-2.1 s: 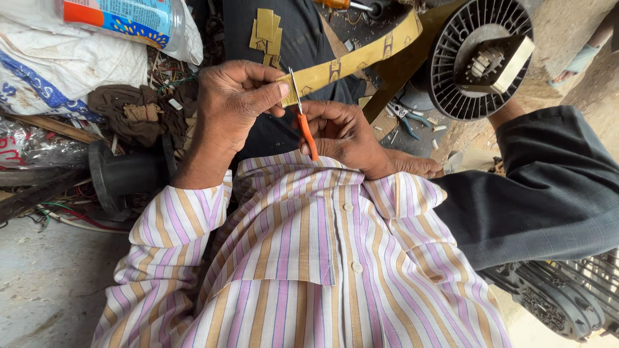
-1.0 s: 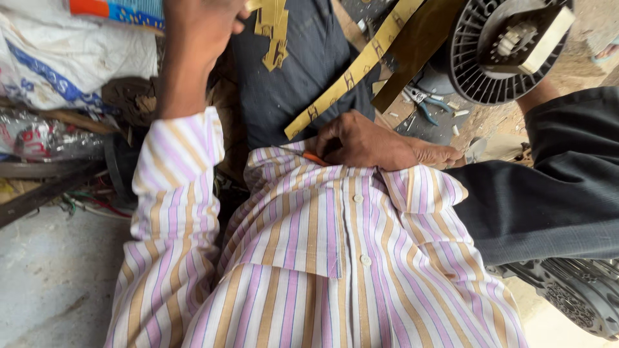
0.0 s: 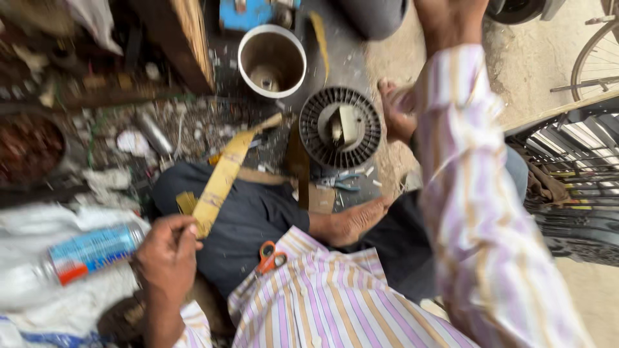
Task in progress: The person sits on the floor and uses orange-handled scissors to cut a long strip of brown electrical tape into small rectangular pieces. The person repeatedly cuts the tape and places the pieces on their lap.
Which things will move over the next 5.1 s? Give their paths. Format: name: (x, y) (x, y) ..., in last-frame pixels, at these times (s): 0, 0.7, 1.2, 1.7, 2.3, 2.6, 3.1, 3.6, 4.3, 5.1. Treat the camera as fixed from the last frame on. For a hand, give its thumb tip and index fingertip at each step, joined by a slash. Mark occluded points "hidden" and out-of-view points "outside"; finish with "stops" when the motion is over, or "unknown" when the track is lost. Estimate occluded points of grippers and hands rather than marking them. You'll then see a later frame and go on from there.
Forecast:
orange-handled scissors: (266, 263) (266, 263) (266, 263) (266, 263) (266, 263) (265, 250) (250, 224) (238, 223) (245, 223) (246, 221)
long brown tape strip: (224, 174) (288, 182) (283, 175) (276, 174) (259, 169) (243, 170) (214, 175) (222, 178) (228, 170) (230, 175)
left hand: (192, 226)/(190, 219) (237, 210)/(229, 194) (240, 190)/(236, 184) (240, 189)/(236, 186) (227, 194)/(226, 191) (213, 197)/(209, 194) (198, 193)/(194, 192) (212, 194)/(206, 191) (220, 200)/(215, 196) (223, 208)/(221, 204)
right hand: (428, 7)/outside (262, 200)/(254, 205) (260, 191)/(254, 187) (254, 193)/(251, 188) (255, 232)/(249, 222) (271, 250)/(262, 245) (265, 248)/(242, 224) (255, 245)/(231, 218) (257, 245)/(236, 217) (257, 244)/(238, 219)

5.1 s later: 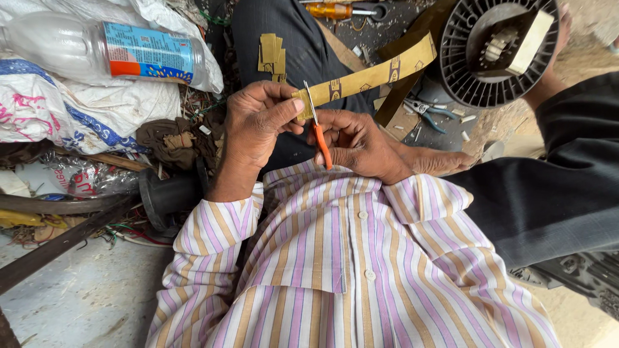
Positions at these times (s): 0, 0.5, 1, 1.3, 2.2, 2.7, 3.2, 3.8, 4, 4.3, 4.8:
orange-handled scissors: (318, 130) (314, 135) (307, 159) (309, 160) (321, 167) (321, 167) (321, 167) (321, 167) (321, 167) (321, 167) (312, 164)
long brown tape strip: (375, 76) (396, 77) (350, 115) (350, 115) (404, 118) (425, 121) (419, 120) (418, 119) (413, 117) (415, 117) (377, 86)
small brown tape piece: hidden hidden (259, 54) (245, 47) hidden hidden hidden hidden hidden hidden hidden
left hand: (296, 102)/(293, 95) (294, 114)/(295, 110) (251, 48)/(248, 40) (241, 42)/(242, 37) (328, 143)/(328, 140) (328, 118)/(324, 104) (335, 114)/(330, 103) (340, 110)/(336, 103) (339, 109)/(336, 100) (337, 108)/(334, 100) (307, 88)/(305, 81)
right hand: (317, 161)/(305, 122) (315, 159)/(302, 119) (321, 170)/(309, 154) (321, 163)/(314, 155) (356, 129)/(331, 115) (349, 124)/(355, 99) (351, 127)/(354, 99) (356, 124)/(360, 96) (355, 122)/(360, 94) (351, 121)/(358, 93) (325, 173)/(314, 157)

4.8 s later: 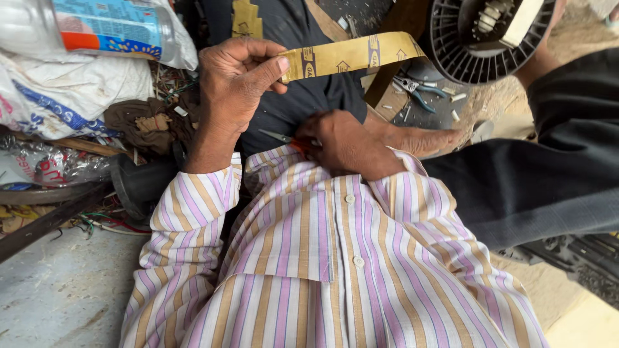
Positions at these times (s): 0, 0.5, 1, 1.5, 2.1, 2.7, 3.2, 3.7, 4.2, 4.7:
orange-handled scissors: (295, 143) (302, 122) (309, 109) (306, 105) (309, 101) (301, 111) (298, 118) (293, 153) (320, 168) (320, 168)
long brown tape strip: (360, 53) (344, 39) (354, 36) (358, 45) (364, 57) (355, 53) (372, 77) stops
small brown tape piece: hidden hidden hidden hidden hidden hidden (261, 85) outside outside outside
left hand: (285, 58)/(282, 51) (269, 51)/(265, 43) (277, 42)/(271, 34) (285, 44)/(280, 38) (288, 59)/(284, 52) (273, 74)/(272, 69) (250, 81)/(252, 76) outside outside outside
right hand: (310, 153)/(297, 136) (311, 152)/(296, 114) (315, 145)/(301, 94) (311, 136)/(301, 87) (310, 136)/(303, 88) (301, 138)/(289, 100) (301, 145)/(287, 104) (294, 155)/(283, 141) (401, 141)/(415, 104) outside

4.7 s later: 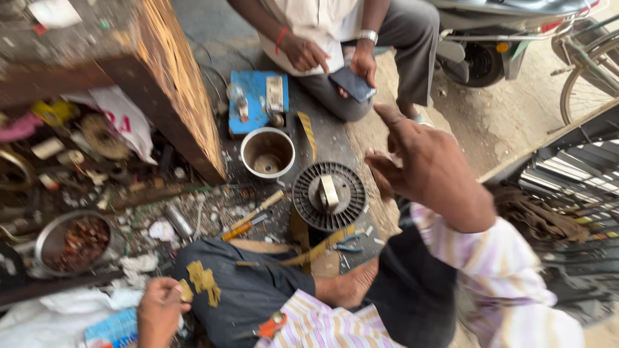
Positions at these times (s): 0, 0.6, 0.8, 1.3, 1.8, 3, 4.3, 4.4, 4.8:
long brown tape strip: (309, 254) (309, 254) (309, 254) (309, 254) (309, 254) (290, 264) (302, 236) stops
left hand: (180, 288)/(177, 284) (234, 281)/(233, 278) (239, 283)/(236, 279) (260, 295)/(259, 289) (265, 293)/(262, 287) (264, 318)/(266, 306) (258, 257)/(252, 256) (252, 262)/(246, 262) (254, 269)/(245, 261)
right hand: (366, 162)/(376, 105) (397, 95)/(462, 23) (385, 77)/(424, 27) (374, 233)/(389, 227) (435, 197)/(461, 166) (306, 344)/(299, 325) (276, 250)/(272, 244) stops

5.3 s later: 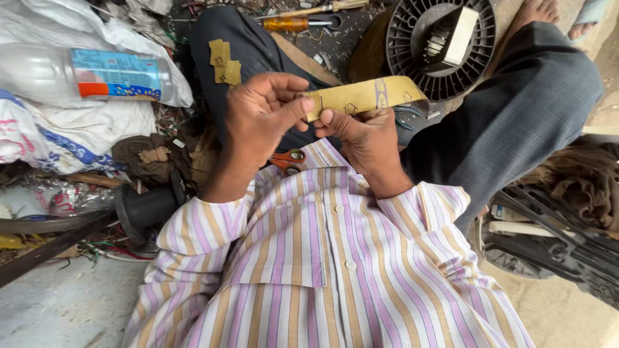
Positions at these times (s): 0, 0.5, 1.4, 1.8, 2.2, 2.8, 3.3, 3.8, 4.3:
orange-handled scissors: (283, 159) (283, 159) (283, 160) (280, 159) (305, 133) (319, 132) (312, 135) (304, 139) (300, 154)
long brown tape strip: (366, 96) (363, 94) (339, 79) (335, 77) (344, 75) (355, 79) (349, 88) (345, 94) (350, 89)
left hand: (309, 100)/(303, 86) (305, 105)/(304, 94) (288, 92)/(287, 84) (278, 91)/(279, 84) (282, 89)/(280, 83) (297, 95)/(296, 88) (293, 106)/(292, 101) (284, 115)/(285, 112) (227, 77)/(222, 69)
right hand: (329, 114)/(329, 100) (326, 112)/(325, 99) (289, 170)/(287, 160) (293, 169)/(281, 149) (318, 166)/(305, 126) (326, 159)/(317, 121) (322, 163)/(310, 124) (313, 166)/(301, 132) (315, 167)/(309, 157)

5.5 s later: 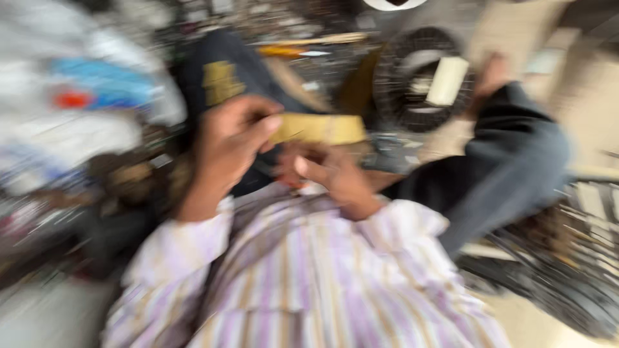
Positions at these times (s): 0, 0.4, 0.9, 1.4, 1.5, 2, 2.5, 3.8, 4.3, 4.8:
orange-handled scissors: (293, 181) (293, 181) (293, 181) (293, 181) (293, 181) (293, 181) (285, 178) (290, 154) (290, 156) (292, 162)
long brown tape strip: (319, 129) (352, 133) (350, 135) (351, 136) (350, 138) (349, 137) (329, 106) (325, 100) (324, 109) (340, 94)
left hand: (274, 121)/(275, 112) (293, 132)/(288, 130) (298, 134)/(296, 130) (302, 138)/(303, 128) (302, 137)/(302, 127) (298, 138)/(296, 130) (279, 116)/(275, 109) (271, 111)/(265, 105) (270, 126)/(270, 119) (230, 109)/(228, 101)
right hand: (295, 157)/(282, 147) (316, 147)/(317, 127) (318, 146)/(318, 125) (314, 148)/(319, 124) (317, 147)/(321, 124) (317, 144)/(318, 124) (295, 197)/(287, 178) (295, 182)/(284, 144) (294, 181)/(284, 146) (301, 184)/(292, 151)

